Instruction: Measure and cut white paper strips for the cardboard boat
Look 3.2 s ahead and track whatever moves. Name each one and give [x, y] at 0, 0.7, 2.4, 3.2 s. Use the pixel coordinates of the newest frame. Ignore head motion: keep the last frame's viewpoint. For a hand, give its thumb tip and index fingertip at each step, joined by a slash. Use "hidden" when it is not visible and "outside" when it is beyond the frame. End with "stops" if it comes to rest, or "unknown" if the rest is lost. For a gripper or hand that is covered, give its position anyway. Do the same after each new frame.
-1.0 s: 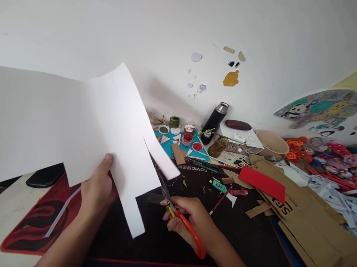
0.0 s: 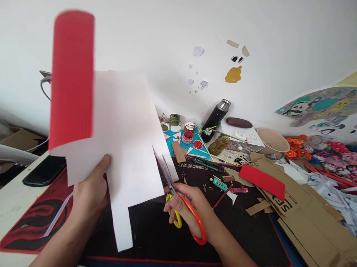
large red corrugated paper sheet with white back: [100, 122] [127, 131] [125, 140] [123, 141]
left hand: [109, 154]/[96, 151] [119, 162]/[114, 164] [123, 175]/[115, 168] [123, 176]/[116, 172]
right hand: [166, 196]/[162, 198] [160, 188]/[166, 197] [163, 185]/[171, 196] [163, 185]/[172, 197]

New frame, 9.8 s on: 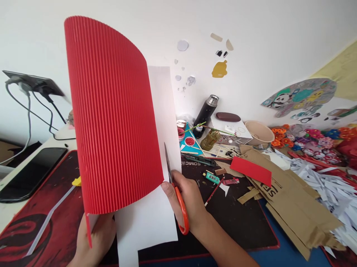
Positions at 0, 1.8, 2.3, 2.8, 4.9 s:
large red corrugated paper sheet with white back: [123, 141] hidden hidden [94, 125] hidden
scissors with orange and yellow handles: [176, 191] [177, 189] [176, 188] [168, 204] [176, 208]
right hand: [160, 182]/[173, 193] [163, 180]/[173, 191] [160, 184]/[171, 194] [151, 212]/[157, 210] [173, 218]/[160, 202]

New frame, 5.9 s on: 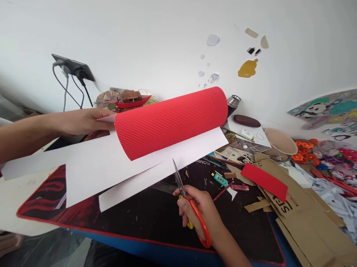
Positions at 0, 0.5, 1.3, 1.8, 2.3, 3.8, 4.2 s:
left hand: [124, 127]/[110, 133] [125, 127]/[110, 133] [129, 130]/[117, 134] [128, 129]/[117, 133] [130, 131]/[114, 135] [123, 125]/[113, 125] [119, 128]/[102, 132]

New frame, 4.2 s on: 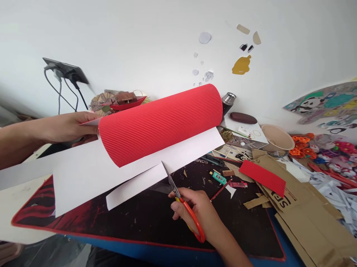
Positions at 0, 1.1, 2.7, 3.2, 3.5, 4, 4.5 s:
large red corrugated paper sheet with white back: [139, 145] [153, 136] hidden [230, 117] [308, 153] [290, 168] [282, 169]
scissors with orange and yellow handles: [180, 199] [199, 176] [199, 186] [206, 197] [211, 204] [216, 201] [211, 200]
red paper strip with white back: hidden [181, 170] [176, 191] [195, 170] [195, 170] [195, 170] [174, 164]
left hand: [113, 130]/[96, 135] [131, 150]/[125, 153] unknown
right hand: [167, 204]/[167, 200] [191, 167]/[187, 170] [190, 173]/[188, 182] [198, 175]/[188, 180] [205, 188]/[194, 188] [209, 190]/[199, 189] [206, 188]/[198, 190]

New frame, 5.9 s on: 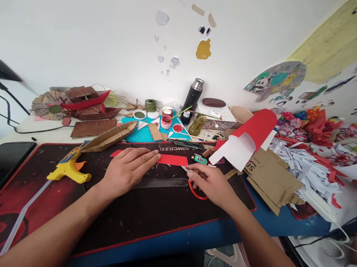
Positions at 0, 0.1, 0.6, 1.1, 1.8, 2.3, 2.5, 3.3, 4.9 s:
red paper strip with white back: [156, 158] [159, 161] [153, 135] [148, 144] [156, 139] [183, 126] [175, 129] [151, 157] [153, 160]
brown cardboard boat hull: [109, 137] [109, 137] [109, 137] [109, 137] [109, 137] [109, 137] [121, 144] [159, 167] [151, 169]
left hand: [147, 165]/[164, 157] [148, 166]/[166, 159] [120, 134]/[123, 121] [127, 134]/[119, 146] [132, 140]/[127, 146] [90, 120]/[94, 116] unknown
right hand: [187, 171]/[184, 171] [184, 166]/[184, 174] [179, 137]/[181, 148] [176, 143]/[178, 153] [187, 142]/[183, 151] [199, 136]/[201, 147] [196, 137]/[197, 148] [175, 147]/[179, 158] [181, 144]/[183, 156]

